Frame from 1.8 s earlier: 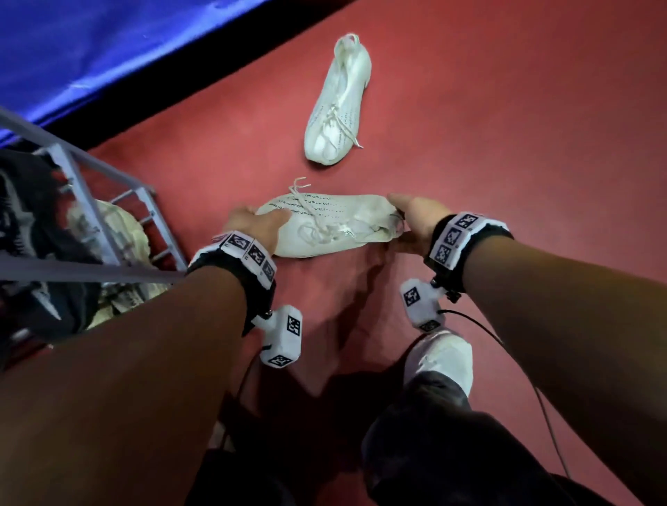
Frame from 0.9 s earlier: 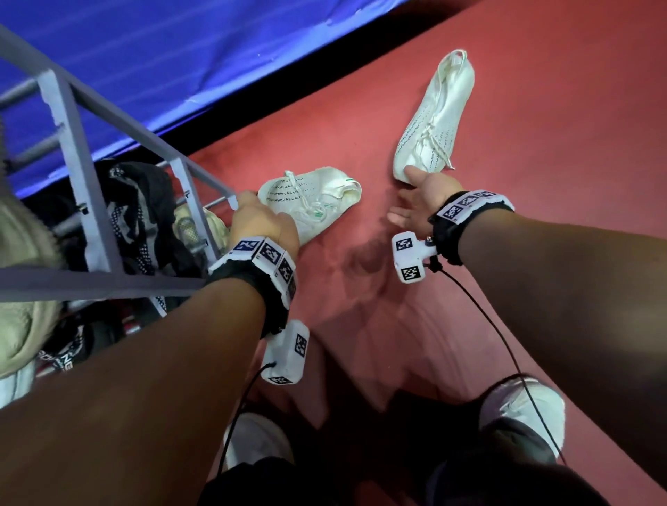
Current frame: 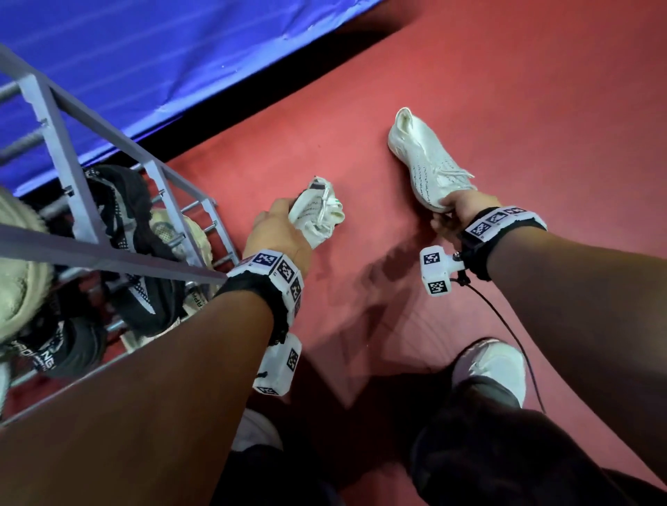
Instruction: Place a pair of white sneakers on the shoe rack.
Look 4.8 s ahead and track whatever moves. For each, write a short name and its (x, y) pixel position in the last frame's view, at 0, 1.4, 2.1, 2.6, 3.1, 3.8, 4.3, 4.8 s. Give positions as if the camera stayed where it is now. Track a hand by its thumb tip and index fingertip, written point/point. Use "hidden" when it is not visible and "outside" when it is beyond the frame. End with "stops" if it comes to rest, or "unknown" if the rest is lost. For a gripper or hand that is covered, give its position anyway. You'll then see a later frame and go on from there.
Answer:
white knit sneaker: (316, 212) hidden outside outside outside outside (34, 492) (50, 487)
white knit sneaker: (427, 162) hidden outside outside outside (85, 410) (84, 369) (84, 369)

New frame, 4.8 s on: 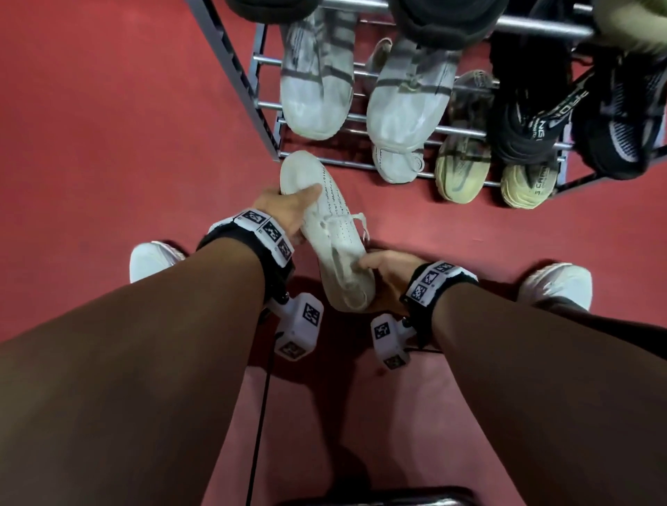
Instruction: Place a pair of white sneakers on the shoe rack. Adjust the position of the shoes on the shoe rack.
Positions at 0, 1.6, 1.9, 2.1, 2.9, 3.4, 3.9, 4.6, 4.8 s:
white knit sneaker: (330, 232) (350, 161) stops
left hand: (326, 181)/(315, 199) (348, 140)/(335, 171) outside/(404, 48) unknown
right hand: (348, 269)/(342, 265) (411, 180)/(420, 173) (565, 106)/(597, 130) outside unknown

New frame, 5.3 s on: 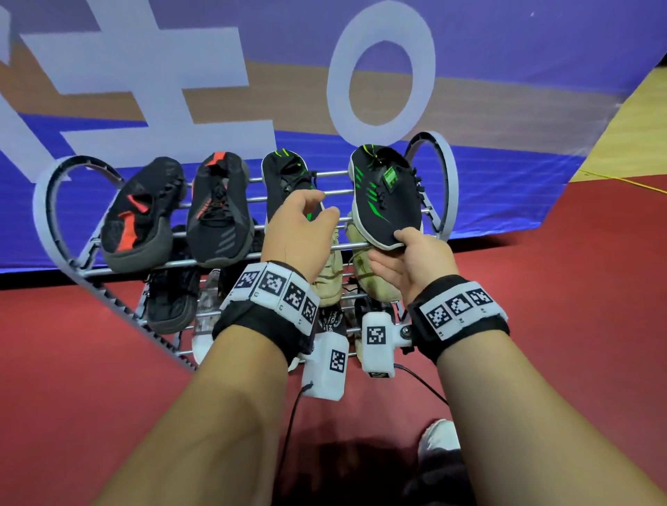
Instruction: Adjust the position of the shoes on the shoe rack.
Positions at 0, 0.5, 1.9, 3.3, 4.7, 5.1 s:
black sneaker with green stripes: (386, 196) (376, 186) (345, 182) (347, 177) (372, 190) (376, 192)
left hand: (332, 206)/(326, 195) (343, 202)/(334, 193) (250, 156)/(263, 169) (287, 243)/(302, 215) (313, 211)/(317, 207) (291, 222)/(284, 231)
right hand: (393, 236)/(389, 236) (397, 216)/(392, 211) (420, 205)/(403, 207) (362, 192)/(380, 152) (389, 215)/(379, 219) (398, 216)/(412, 196)

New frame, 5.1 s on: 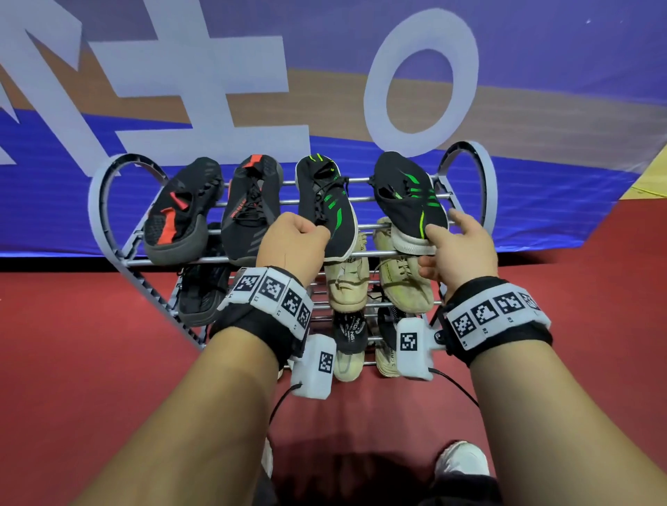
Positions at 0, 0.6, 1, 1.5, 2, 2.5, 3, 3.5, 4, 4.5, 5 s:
black sneaker with green stripes: (326, 206) (312, 203) (294, 192) (286, 185) (303, 210) (327, 199) (338, 196) (350, 198) (338, 203) (331, 200) (299, 194)
left hand: (322, 226)/(315, 235) (311, 241)/(311, 242) (251, 220)/(259, 187) (221, 214)/(235, 187) (213, 217)/(241, 192) (269, 189)/(270, 188) (314, 190)/(320, 182) (363, 223)/(360, 209) (339, 231)/(336, 211) (323, 229)/(317, 200) (248, 226)/(252, 216)
right hand: (431, 226)/(447, 206) (399, 205)/(396, 207) (397, 195)/(394, 198) (419, 176)/(412, 185) (432, 166)/(403, 176) (424, 199)/(399, 189) (391, 219)/(375, 210) (365, 218)/(358, 207) (343, 246)/(346, 217) (335, 242)/(343, 209) (332, 207)/(325, 207)

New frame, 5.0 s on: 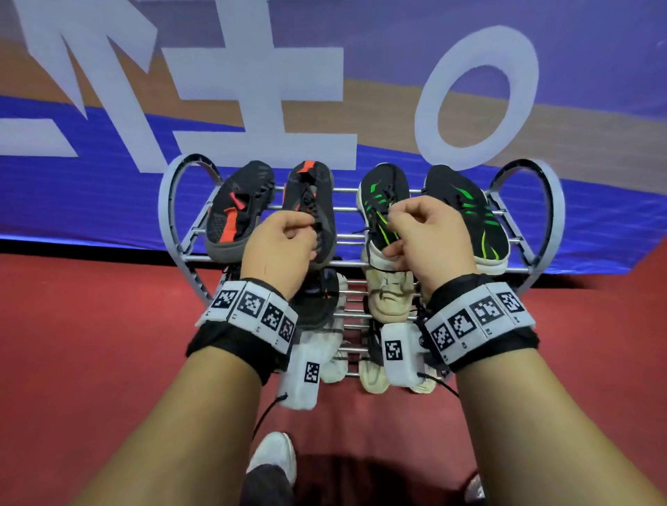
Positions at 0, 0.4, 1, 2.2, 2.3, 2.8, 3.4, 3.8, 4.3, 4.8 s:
dark sneaker with orange heel tab: (310, 203) (310, 203) (301, 211) (375, 233) (372, 223) (337, 202) (310, 207) (309, 209) stops
left hand: (310, 231)/(314, 221) (291, 252)/(283, 269) (293, 254)/(299, 249) (285, 208)/(291, 212) (285, 200)/(289, 202) (307, 199)/(298, 167) (255, 228)/(224, 203) (258, 244)/(206, 205) (257, 243)/(216, 207) (229, 228)/(188, 213)
right hand: (396, 217)/(389, 217) (322, 244)/(323, 231) (327, 236)/(325, 225) (456, 199)/(439, 202) (446, 206)/(431, 206) (376, 241)/(365, 245) (304, 225)/(313, 218) (275, 248)/(308, 195) (300, 258)/(299, 238) (325, 226)/(325, 211)

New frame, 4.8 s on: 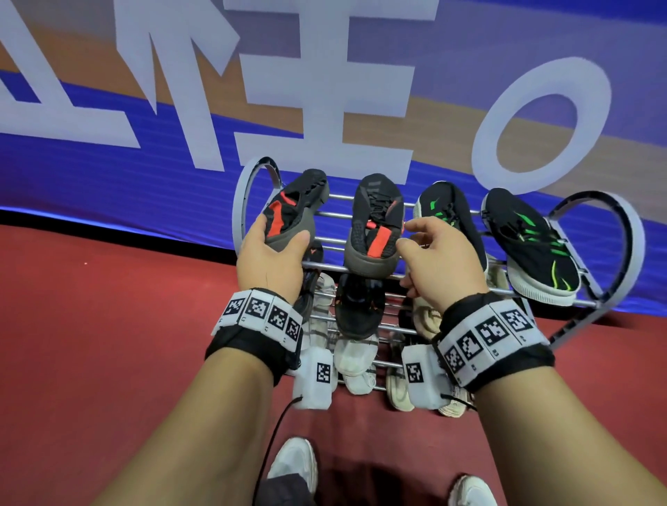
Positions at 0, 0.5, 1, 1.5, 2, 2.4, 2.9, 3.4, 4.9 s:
black sneaker with green stripes: (530, 245) (530, 245) (530, 245) (530, 245) (530, 245) (530, 245) (530, 245) (563, 243) (537, 245)
black sneaker with green stripes: (448, 214) (448, 214) (448, 214) (448, 214) (448, 214) (448, 214) (448, 214) (476, 232) (474, 240)
dark sneaker with orange heel tab: (295, 210) (299, 216) (305, 216) (310, 218) (312, 218) (314, 214) (314, 222) stops
left hand: (302, 232)/(261, 213) (320, 253)/(265, 225) (328, 251)/(278, 223) (326, 257)/(292, 228) (329, 259)/(289, 230) (335, 244)/(286, 213) (501, 269)/(448, 226) (488, 279)/(451, 247) (521, 290)/(462, 248)
right hand: (398, 239)/(396, 224) (370, 245)/(383, 246) (369, 247)/(368, 242) (364, 246)/(363, 240) (368, 250)/(373, 243) (370, 250)/(369, 245) (558, 259)/(598, 243) (528, 282)/(551, 270) (531, 283)/(552, 264)

